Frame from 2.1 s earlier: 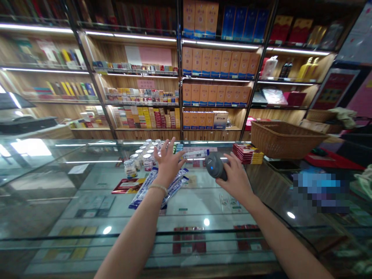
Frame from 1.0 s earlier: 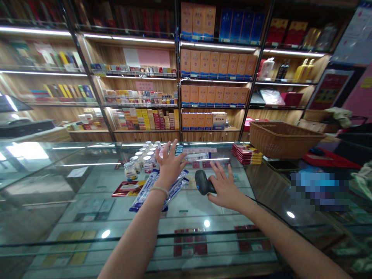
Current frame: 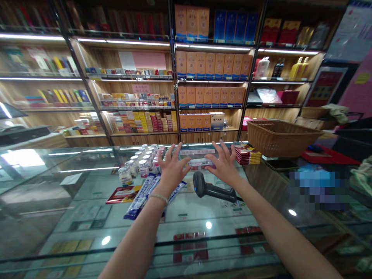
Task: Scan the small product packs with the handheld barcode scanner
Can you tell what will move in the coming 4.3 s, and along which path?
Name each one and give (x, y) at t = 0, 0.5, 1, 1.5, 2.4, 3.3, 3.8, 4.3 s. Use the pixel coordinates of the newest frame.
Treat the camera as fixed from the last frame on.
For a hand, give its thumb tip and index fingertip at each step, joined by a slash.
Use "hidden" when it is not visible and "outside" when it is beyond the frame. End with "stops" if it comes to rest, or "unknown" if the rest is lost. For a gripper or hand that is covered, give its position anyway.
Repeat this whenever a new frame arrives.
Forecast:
long blue and white pack: (198, 163) (201, 163) (202, 163) (203, 163) (204, 162) (245, 156) (262, 160) (261, 165)
left hand: (190, 167)/(189, 161) (193, 168)/(193, 163) (193, 166)/(192, 164) (190, 165)/(191, 158) (191, 166)/(189, 161) (225, 162)/(225, 156) (244, 166)/(245, 159) (243, 169)/(244, 164)
right hand: (206, 167)/(206, 158) (208, 164)/(208, 160) (209, 164)/(209, 163) (211, 163)/(211, 165) (211, 164)/(214, 158) (247, 159)/(248, 152) (264, 164)/(264, 158) (263, 167)/(261, 163)

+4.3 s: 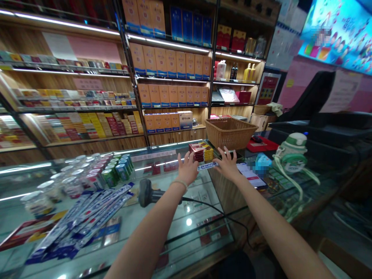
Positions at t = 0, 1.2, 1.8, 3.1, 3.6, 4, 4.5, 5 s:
long blue and white pack: (207, 166) (203, 174) stops
left hand: (197, 171)/(198, 166) (199, 175)/(196, 160) (185, 170)/(183, 156) (117, 190)/(117, 175) (91, 201)/(92, 185) (76, 211)/(77, 196) (87, 222)/(82, 216) (91, 226)/(85, 223)
right hand: (215, 166)/(214, 162) (214, 167)/(212, 158) (200, 165)/(199, 154) (155, 177)/(154, 164) (134, 187)/(135, 174) (122, 191)/(123, 177) (123, 201)/(121, 187) (128, 203)/(122, 195)

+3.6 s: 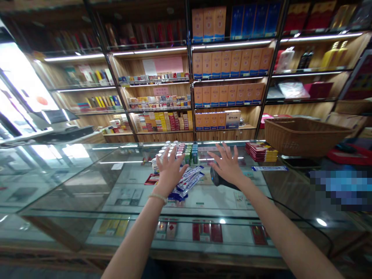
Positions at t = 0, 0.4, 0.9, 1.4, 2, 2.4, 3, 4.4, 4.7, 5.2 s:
long blue and white pack: hidden (190, 174) (190, 174) (190, 174) (190, 173) (194, 162) (209, 152) (213, 155) stops
left hand: (186, 165)/(185, 156) (179, 169)/(177, 160) (183, 178)/(178, 174) (184, 182)/(180, 179) (183, 181)/(180, 178) (185, 169)/(183, 165) (199, 157)/(198, 152) (203, 156)/(200, 158) (203, 156)/(202, 156) (206, 160)/(206, 153)
right hand: (211, 163)/(209, 154) (203, 164)/(202, 155) (200, 172)/(198, 162) (200, 175)/(197, 168) (199, 173)/(197, 169) (204, 161)/(204, 157) (220, 153)/(220, 149) (223, 156)/(223, 156) stops

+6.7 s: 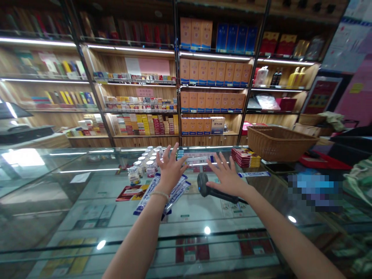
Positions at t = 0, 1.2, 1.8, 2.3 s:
black handheld barcode scanner: (212, 191) (213, 171) (214, 175) (215, 176)
right hand: (207, 181)/(207, 160) (217, 181)/(215, 175) (217, 187)/(214, 175) (217, 187)/(215, 174)

